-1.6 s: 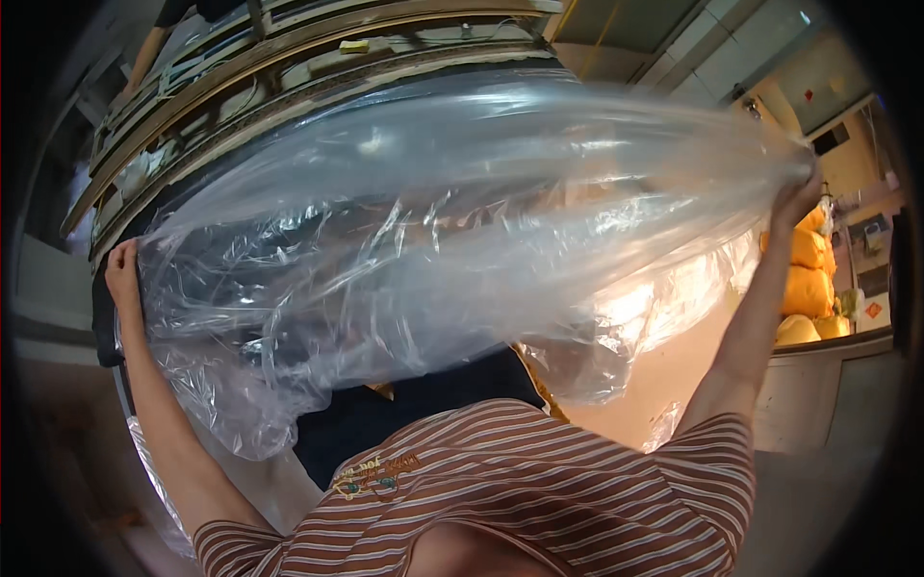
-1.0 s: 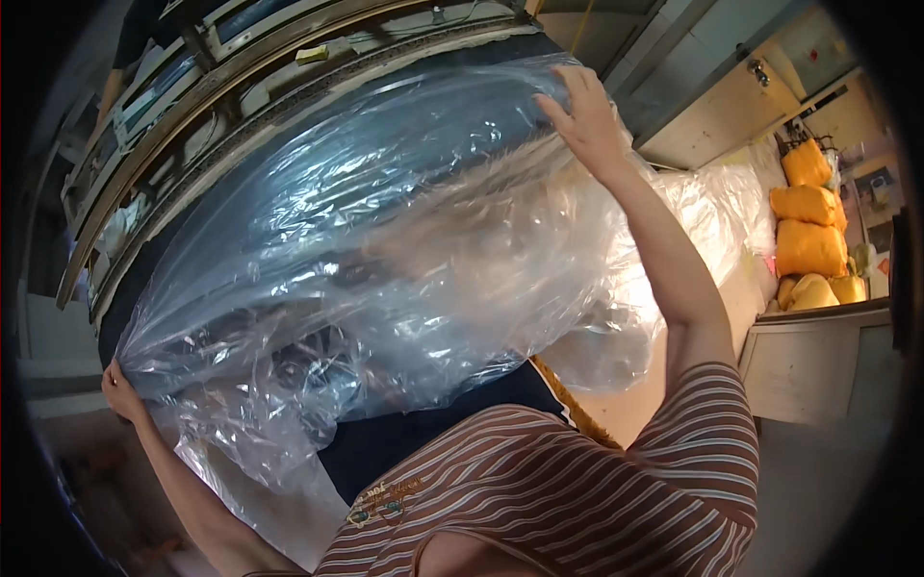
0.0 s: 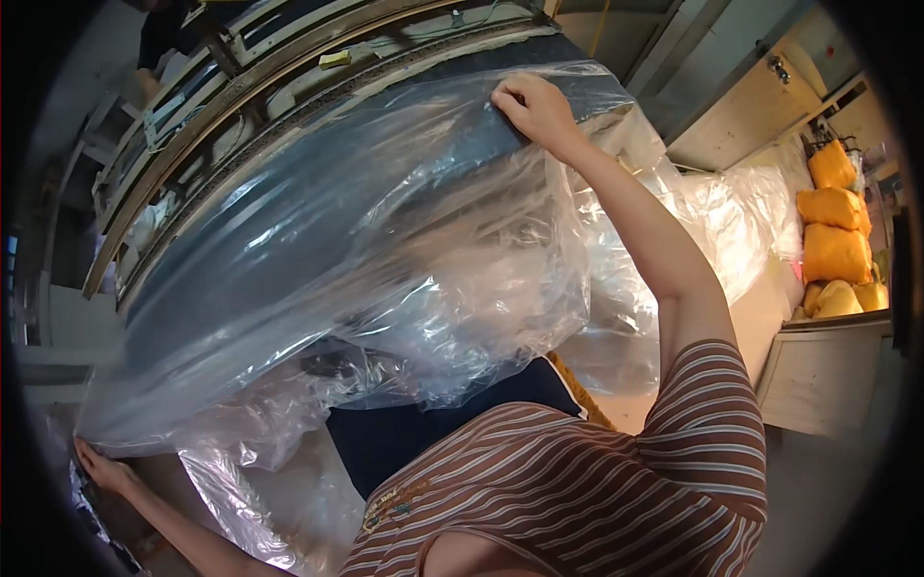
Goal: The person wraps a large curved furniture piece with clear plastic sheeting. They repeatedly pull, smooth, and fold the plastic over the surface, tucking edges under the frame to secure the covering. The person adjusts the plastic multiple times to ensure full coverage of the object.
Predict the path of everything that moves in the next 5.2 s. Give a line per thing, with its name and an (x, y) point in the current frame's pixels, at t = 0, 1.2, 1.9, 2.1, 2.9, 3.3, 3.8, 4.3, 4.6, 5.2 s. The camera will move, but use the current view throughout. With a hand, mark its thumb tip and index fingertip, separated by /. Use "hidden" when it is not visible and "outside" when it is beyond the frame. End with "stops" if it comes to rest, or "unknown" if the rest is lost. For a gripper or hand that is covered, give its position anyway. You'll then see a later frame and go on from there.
large clear plastic sheet: (383, 267) (371, 265) (382, 232) (378, 230) (387, 250) (457, 277) (470, 302) (379, 290) (370, 294) (380, 274)
left hand: (80, 443)/(77, 437) (112, 353)/(113, 351) (120, 307)/(121, 315) (113, 320)/(118, 322) (133, 266)/(125, 251) (354, 156)/(357, 159) (173, 277)/(176, 282) (172, 320)/(162, 311) (171, 322)/(177, 323) (160, 279)/(156, 280)
right hand: (497, 100)/(498, 96) (502, 18)/(507, 19) (501, 26)/(521, 26) (508, 17)/(525, 23) (481, 90)/(503, 106) (598, 217)/(613, 215) (767, 193)/(763, 186) (585, 75)/(584, 63) (594, 55)/(598, 50) (406, 234)/(404, 235)

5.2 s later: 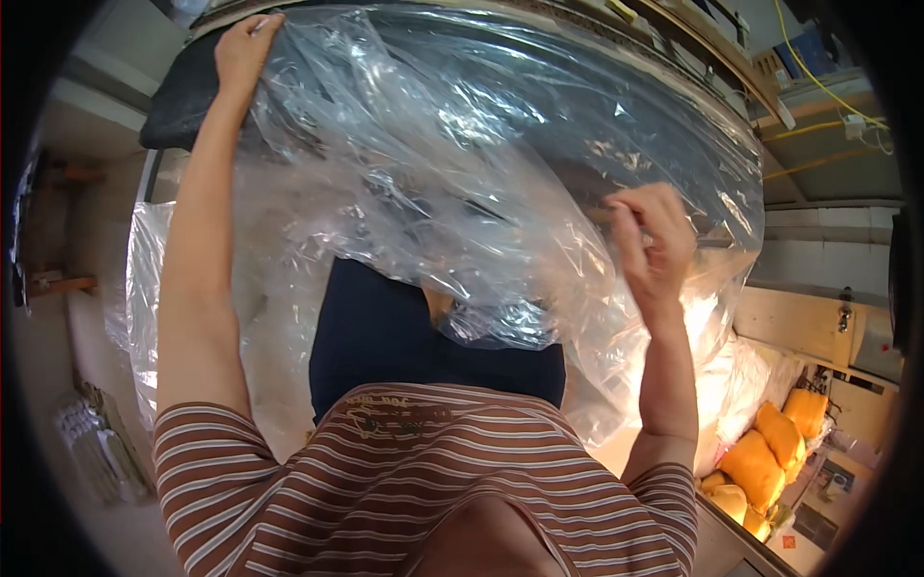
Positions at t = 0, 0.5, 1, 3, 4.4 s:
large clear plastic sheet: (491, 188) (457, 161) (593, 210) (519, 188) (498, 145)
left hand: (282, 16)/(271, 16) (287, 10)/(280, 13) (259, 15)/(247, 21) unknown
right hand: (623, 201)/(620, 199) (467, 40)/(464, 53) (851, 335)/(854, 317) (721, 156)/(721, 155) (742, 117)/(742, 122)

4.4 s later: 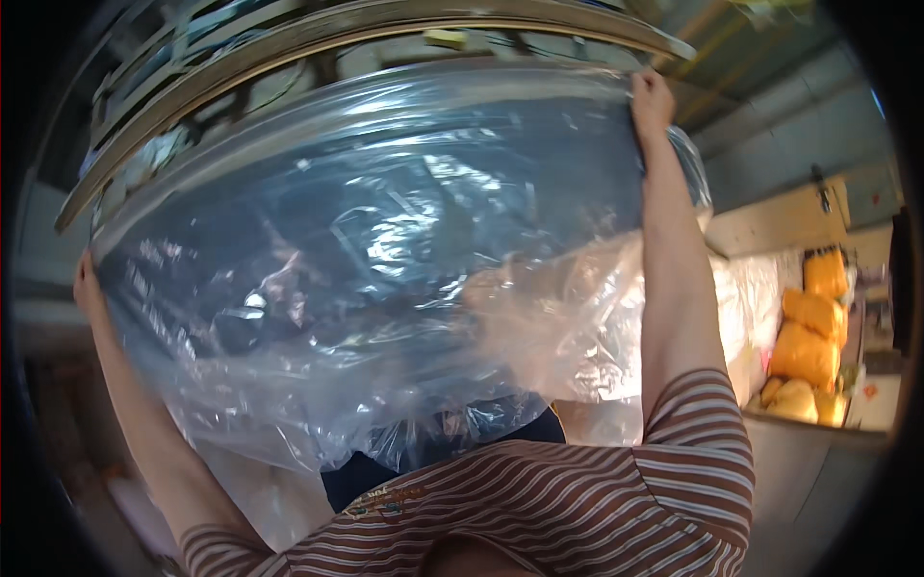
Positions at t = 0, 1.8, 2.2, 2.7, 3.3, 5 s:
large clear plastic sheet: (390, 260) (440, 296) (546, 316) (585, 313) (519, 326) (373, 353)
left hand: (82, 257)/(82, 257) (81, 428)/(72, 422) (487, 205)/(488, 178) (597, 206)/(600, 200) (233, 177)/(235, 162) (81, 293)/(77, 296)
right hand: (633, 71)/(636, 75) (575, 177)/(572, 151) (598, 233)/(590, 187) (653, 239)/(620, 203) (617, 339)/(618, 333) (583, 120)/(567, 132)

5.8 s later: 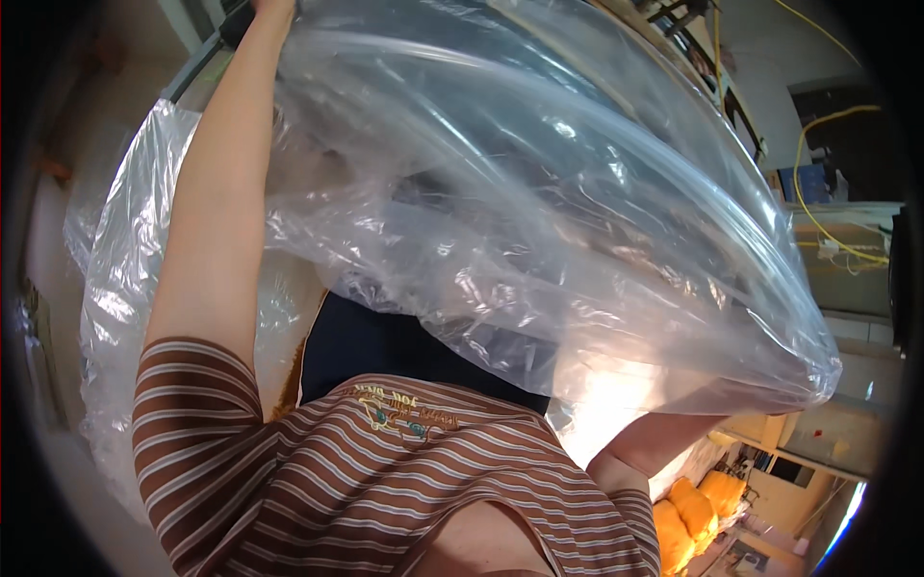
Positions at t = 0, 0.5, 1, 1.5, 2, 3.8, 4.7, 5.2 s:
large clear plastic sheet: (527, 216) (531, 197) (626, 246) (560, 264) (429, 229) (528, 193) (497, 154) (496, 152)
right hand: (766, 306)/(765, 288) (721, 360)/(746, 340) (798, 343)/(820, 349) (716, 289)/(735, 291) (575, 331)/(612, 312) (754, 236)/(754, 232) (737, 237)/(736, 243) (749, 242)/(738, 239)

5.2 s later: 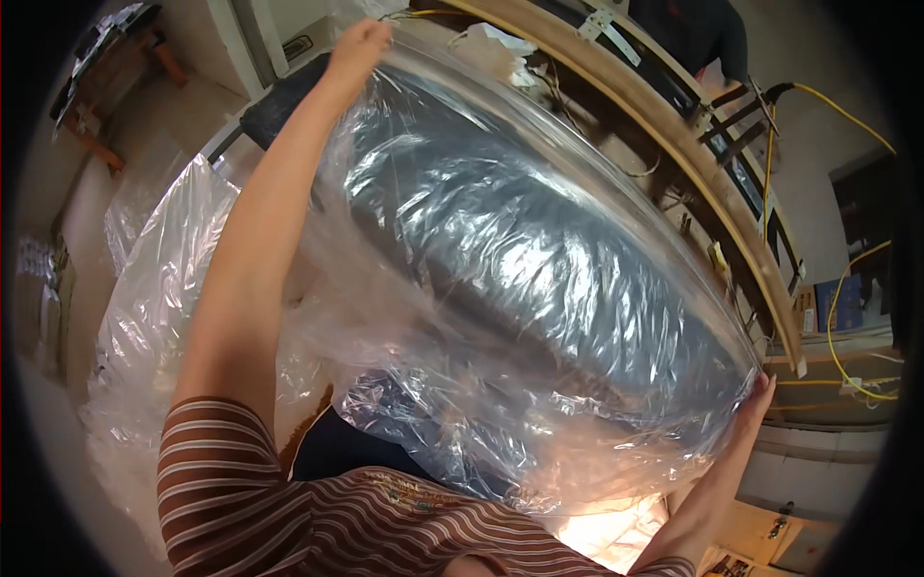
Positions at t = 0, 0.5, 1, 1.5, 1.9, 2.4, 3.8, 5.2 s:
large clear plastic sheet: (513, 296) (460, 289) (479, 330) (553, 376) (590, 419) (539, 389) (531, 411) (586, 451)
left hand: (384, 26)/(384, 34) (271, 66)/(276, 68) (258, 61)/(266, 56) (569, 189)/(571, 163) (599, 271)/(588, 267) (401, 144)/(388, 145) (442, 120)/(429, 114) (621, 485)/(623, 475)
right hand: (772, 381)/(761, 376) (728, 432)/(735, 424) (710, 420)/(723, 404) (668, 380)/(693, 360) (713, 414)/(729, 404) (689, 392)/(694, 383) (679, 479)/(674, 473) (654, 473)/(660, 459)

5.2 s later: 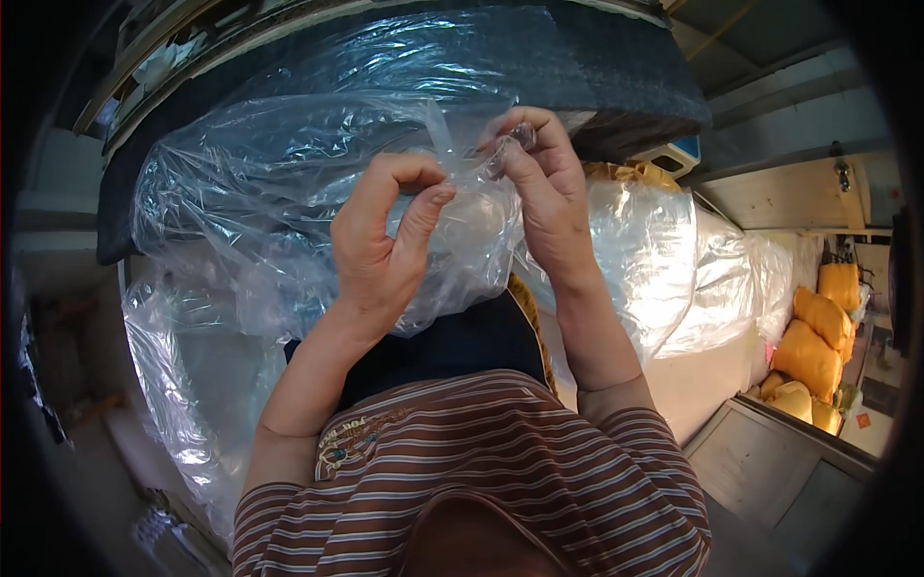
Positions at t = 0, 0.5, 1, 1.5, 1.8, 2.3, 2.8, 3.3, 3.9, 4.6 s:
large clear plastic sheet: (332, 195) (335, 196) (343, 215) (324, 179) (327, 148) (343, 135) (351, 127) (339, 117) (352, 154) (368, 166)
left hand: (450, 191)/(439, 178) (452, 188)/(471, 163) (446, 189)/(450, 148) (277, 80)/(297, 72) outside outside outside/(338, 10) outside (381, 155)/(381, 138) (176, 179)/(173, 176)
right hand: (507, 144)/(503, 125) (508, 152)/(482, 104) (579, 60)/(568, 49) outside outside outside outside outside (598, 36)/(584, 40) (578, 65)/(589, 66)

